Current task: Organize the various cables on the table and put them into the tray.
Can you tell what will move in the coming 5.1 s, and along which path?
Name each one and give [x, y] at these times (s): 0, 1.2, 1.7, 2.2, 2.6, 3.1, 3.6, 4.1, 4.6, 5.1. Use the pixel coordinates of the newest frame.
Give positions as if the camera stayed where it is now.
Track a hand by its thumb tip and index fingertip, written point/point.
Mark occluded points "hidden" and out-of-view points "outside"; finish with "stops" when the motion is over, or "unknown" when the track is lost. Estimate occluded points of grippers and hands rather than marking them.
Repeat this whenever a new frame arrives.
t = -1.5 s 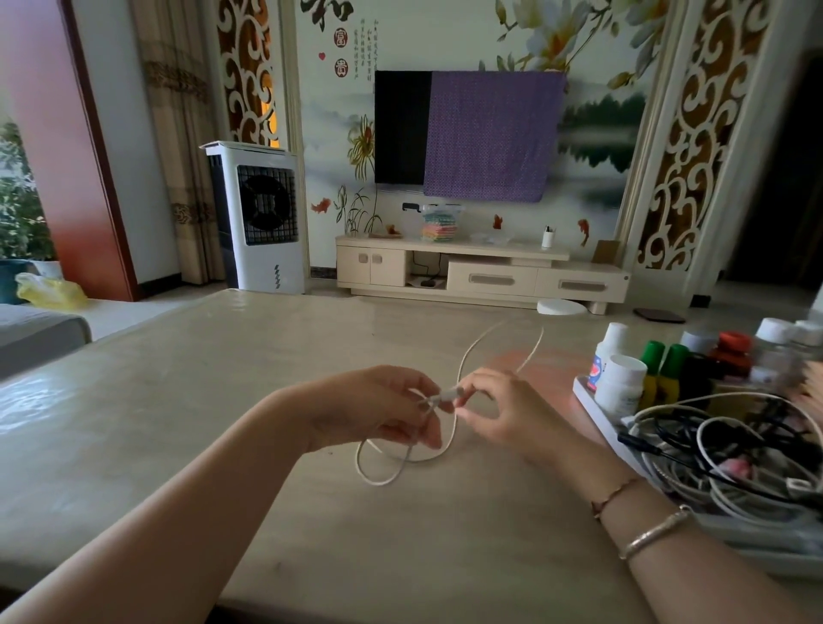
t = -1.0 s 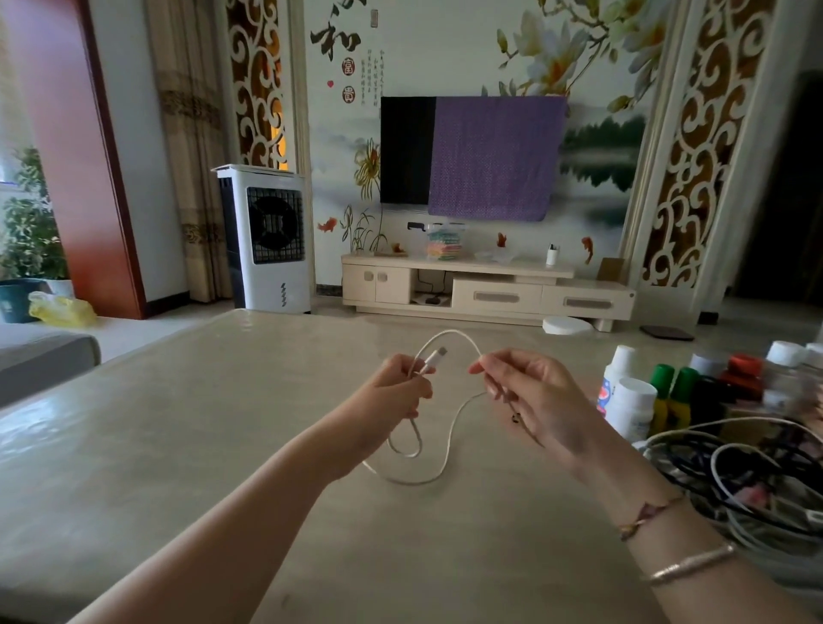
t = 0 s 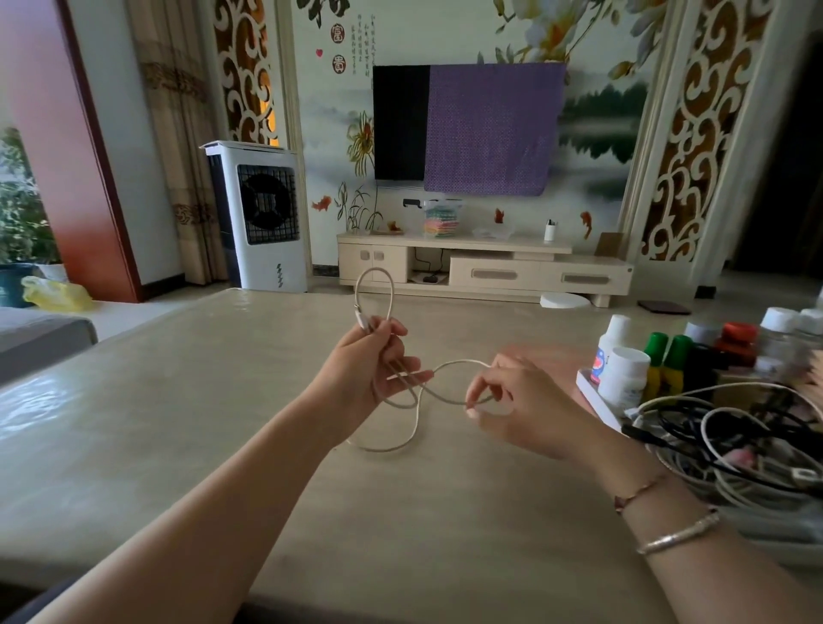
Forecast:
white USB cable: [396, 367] [395, 366] [423, 385] [423, 378] [382, 331] [369, 338] [417, 387] [428, 396] [405, 380] [417, 379]
black elastic band: [512, 386] [512, 386] [512, 386] [512, 386] [512, 386] hidden hidden hidden [513, 388] [460, 373]
left hand: [390, 324]/[406, 333] [420, 350]/[437, 350] [455, 370]/[447, 370] [464, 385]/[453, 384] [382, 299]/[396, 317] [377, 304]/[388, 311] [425, 348]/[437, 367] [441, 368]/[457, 381] [417, 358]/[419, 378] [442, 361]/[449, 367]
right hand: [467, 411]/[470, 410] [460, 367]/[455, 370] [467, 330]/[456, 331] [476, 326]/[467, 325] [434, 416]/[428, 386] [438, 397]/[437, 403] [439, 373]/[454, 354] [440, 366]/[448, 366] [522, 387]/[511, 386] [460, 372]/[458, 371]

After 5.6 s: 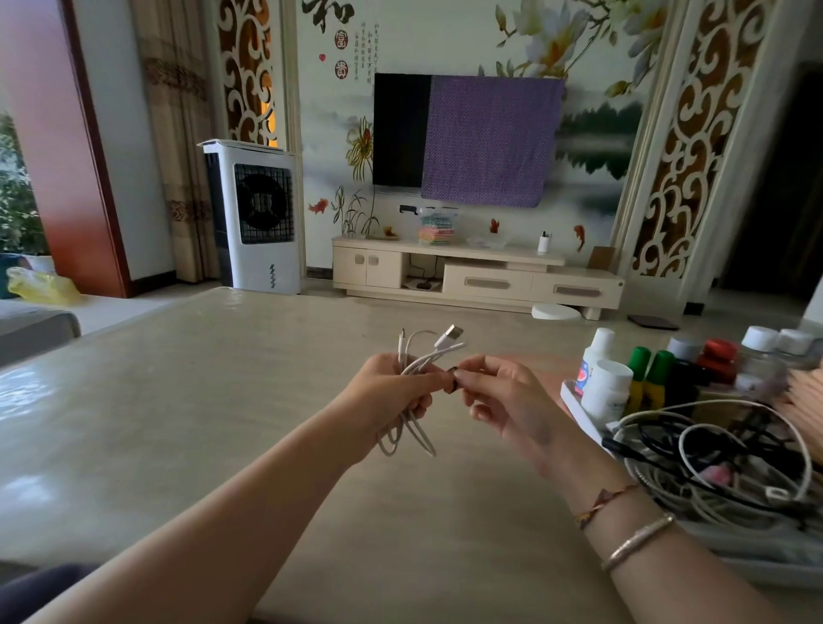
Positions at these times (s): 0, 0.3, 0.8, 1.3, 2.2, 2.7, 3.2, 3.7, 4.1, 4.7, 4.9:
white USB cable: [411, 383] [420, 385] [417, 345] [410, 331] [383, 330] [395, 348] [408, 365] [407, 363] [420, 362] [527, 366] [634, 367]
black elastic band: [453, 380] [457, 381] [437, 362] [429, 366] [415, 342] [428, 351] [422, 374] [410, 364] [424, 362] [519, 369] [560, 363]
left hand: [451, 381]/[450, 386] [451, 372]/[452, 384] [403, 336]/[400, 345] [415, 321]/[420, 319] [400, 309]/[403, 307] [421, 334]/[424, 322] [427, 365]/[440, 361] [421, 322]/[427, 333] [417, 332]/[382, 317] [573, 373]/[564, 369] [717, 377]/[690, 376]
right hand: [452, 377]/[452, 374] [456, 366]/[460, 380] [459, 374]/[435, 392] [403, 401]/[406, 409] [416, 359]/[420, 360] [445, 337]/[448, 347] [466, 342]/[462, 348] [458, 349]/[455, 350] [470, 351]/[469, 357] [626, 345]/[615, 352] [768, 354]/[762, 356]

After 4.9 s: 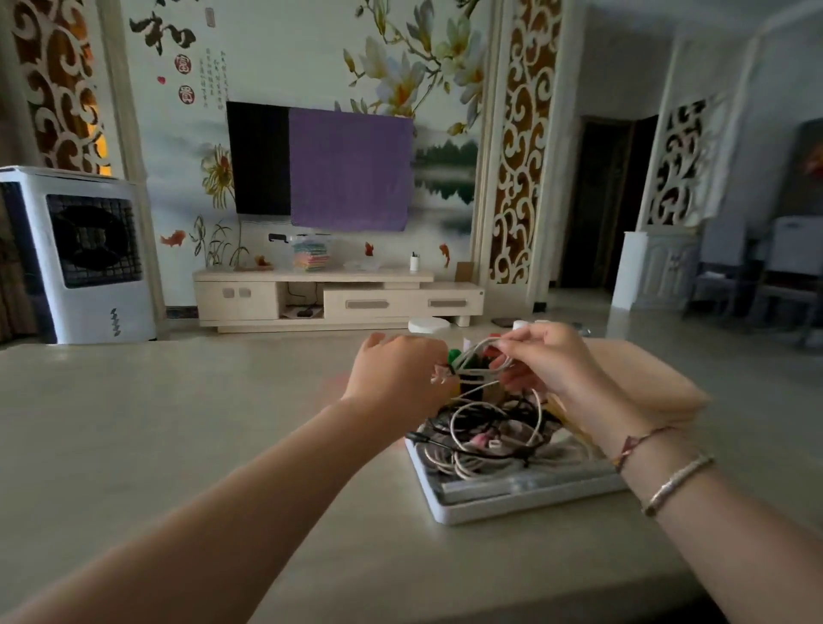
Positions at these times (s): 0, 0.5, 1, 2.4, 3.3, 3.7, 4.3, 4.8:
white USB cable: [471, 364] [497, 338] stops
black elastic band: [412, 370] [495, 340] stops
white tray with bottles, cables and cloths: [540, 444] [540, 444] [525, 433] [518, 387] [525, 367] [522, 361] [526, 357] [528, 355]
left hand: [457, 365]/[445, 367] [488, 371]/[465, 351] [519, 515]/[425, 413] [507, 405]/[450, 363] [523, 376]/[473, 340] [525, 371]/[481, 340] stops
right hand: [498, 342]/[494, 344] [573, 381]/[575, 374] [661, 472]/[708, 447] [601, 394]/[619, 380] [623, 355]/[624, 355] [621, 353]/[622, 347] [628, 350]/[626, 344] [626, 351]/[628, 353]

